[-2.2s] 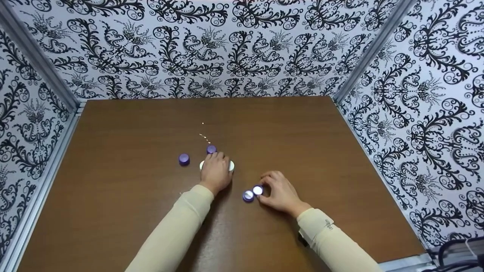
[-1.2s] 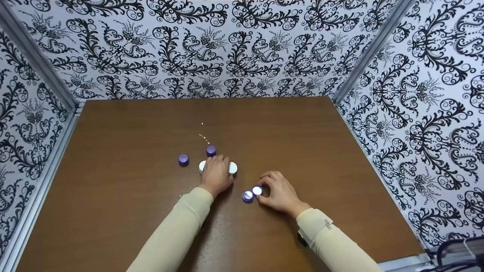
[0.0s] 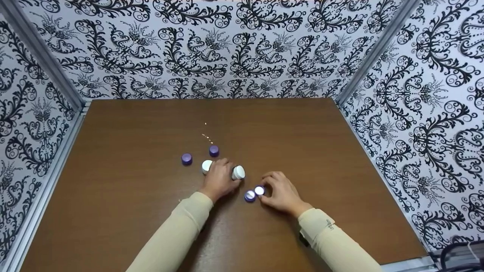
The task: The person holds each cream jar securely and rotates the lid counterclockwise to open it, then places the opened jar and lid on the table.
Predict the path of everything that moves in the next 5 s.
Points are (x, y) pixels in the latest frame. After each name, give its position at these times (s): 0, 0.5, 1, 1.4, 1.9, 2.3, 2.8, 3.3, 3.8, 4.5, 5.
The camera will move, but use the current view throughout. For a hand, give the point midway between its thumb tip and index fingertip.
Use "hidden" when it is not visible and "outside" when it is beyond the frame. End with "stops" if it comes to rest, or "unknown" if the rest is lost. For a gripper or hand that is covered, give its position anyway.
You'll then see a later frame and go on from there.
right hand: (262, 193) (262, 193) (263, 193) (265, 190) (254, 178) (246, 176) stops

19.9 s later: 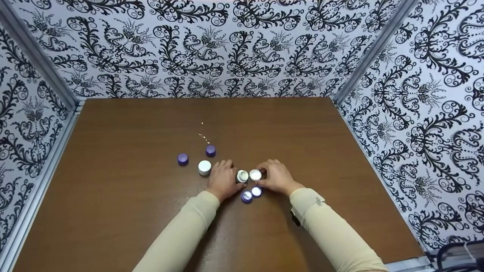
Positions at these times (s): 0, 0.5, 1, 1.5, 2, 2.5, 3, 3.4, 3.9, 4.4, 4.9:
left hand: (241, 182) (241, 183) (241, 183) (241, 183) (236, 182) (221, 176) (214, 190) stops

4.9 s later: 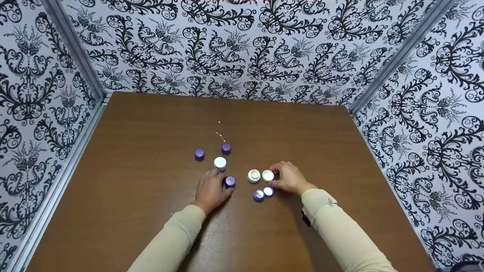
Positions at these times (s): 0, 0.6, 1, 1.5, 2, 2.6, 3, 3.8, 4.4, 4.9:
right hand: (272, 180) (261, 173) (241, 178) (236, 182) (235, 184) stops

